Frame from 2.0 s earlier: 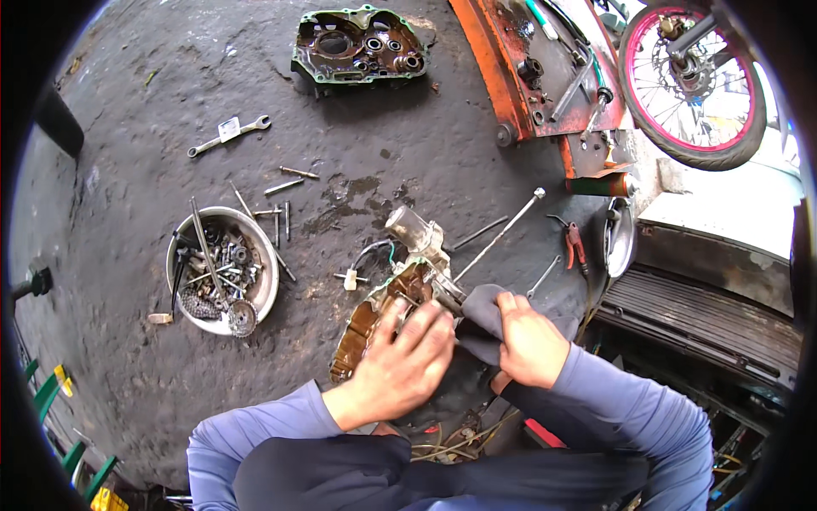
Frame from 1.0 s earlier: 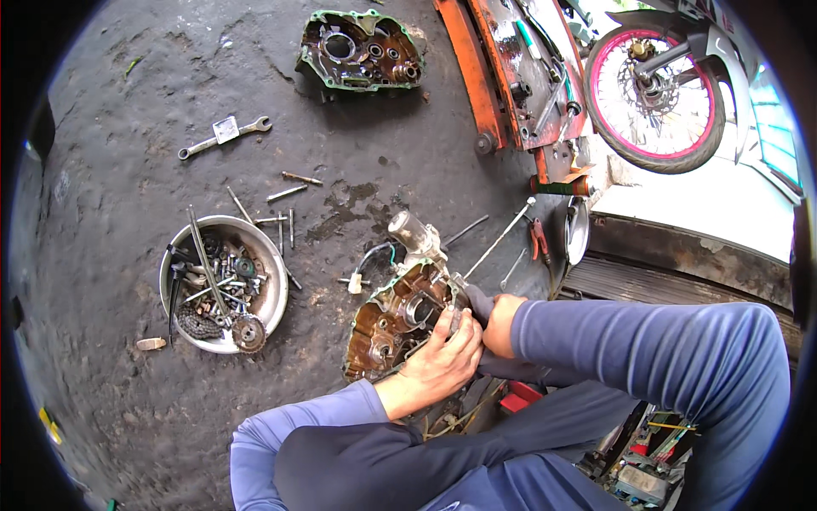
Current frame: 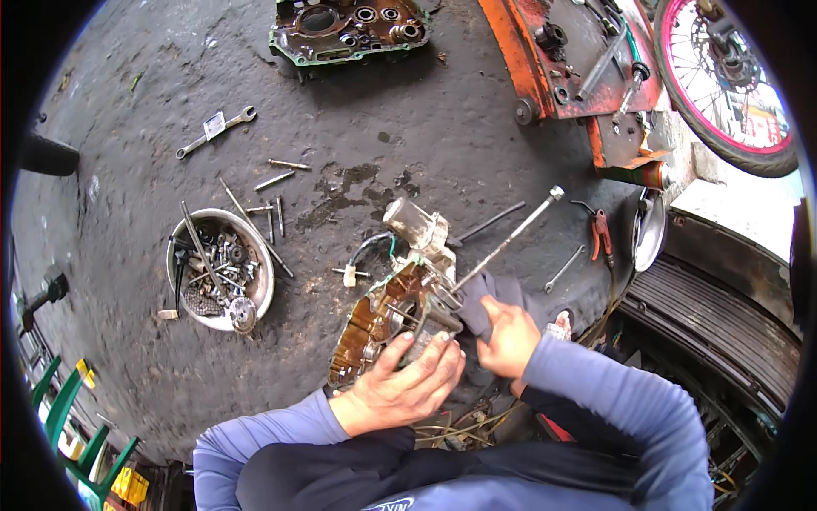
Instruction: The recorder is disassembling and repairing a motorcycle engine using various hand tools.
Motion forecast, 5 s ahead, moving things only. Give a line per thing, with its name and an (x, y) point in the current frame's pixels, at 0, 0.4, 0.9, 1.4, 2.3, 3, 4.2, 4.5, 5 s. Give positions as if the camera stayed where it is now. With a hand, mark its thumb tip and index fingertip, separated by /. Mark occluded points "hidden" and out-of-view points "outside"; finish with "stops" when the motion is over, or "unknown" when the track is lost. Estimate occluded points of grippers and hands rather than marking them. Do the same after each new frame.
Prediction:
gray cloth rag: (486, 304) (508, 320) (598, 298) (563, 267) (548, 284) (546, 265) stops
red-handled combination pliers: hidden (529, 275) (598, 256) (561, 211) (561, 201) stops
metal locking pliers: hidden hidden hidden outside outside (589, 223) (568, 270) (569, 266) (511, 313)
left hand: (443, 378)/(455, 358) (446, 373)/(459, 360) (586, 357)/(583, 352) (561, 292)/(549, 264) (542, 312)/(519, 289) (613, 241)/(573, 203) (570, 313)/(577, 236) (587, 307)/(575, 231) (539, 344)/(507, 272)
right hand: (480, 342)/(481, 307) (556, 335)/(551, 285) (703, 304)/(676, 277) (583, 248)/(574, 228) outside (597, 266)/(588, 246) (593, 301)/(586, 315) (584, 293)/(575, 279) (542, 322)/(525, 316)

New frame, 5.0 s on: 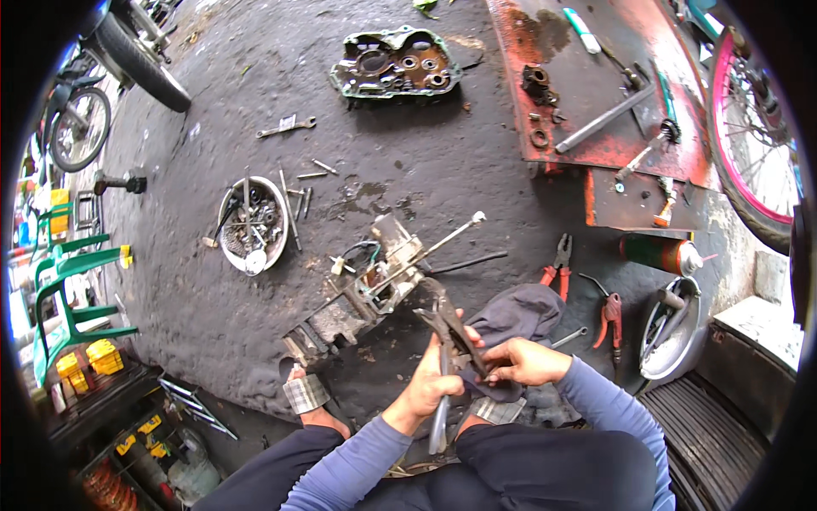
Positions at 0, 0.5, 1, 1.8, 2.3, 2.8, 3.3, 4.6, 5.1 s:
metal locking pliers: (451, 350) (403, 337) (395, 345) (398, 343) (392, 344) (397, 341) (389, 342) (399, 327) (391, 336)
left hand: (460, 388)/(462, 310) (410, 386)/(423, 318) (418, 375)/(416, 322) (426, 370)/(417, 323) (423, 361)/(414, 330) (423, 383)/(414, 326) (420, 377)/(405, 324) (427, 371)/(419, 311) (412, 378)/(409, 319)
right hand: (492, 380)/(480, 369) (458, 391)/(443, 386) (457, 398)/(443, 394) (461, 397)/(452, 384) (456, 399)/(447, 386) (464, 394)/(449, 387) (463, 391)/(452, 375) (472, 348)/(473, 366) (446, 370)/(461, 386)

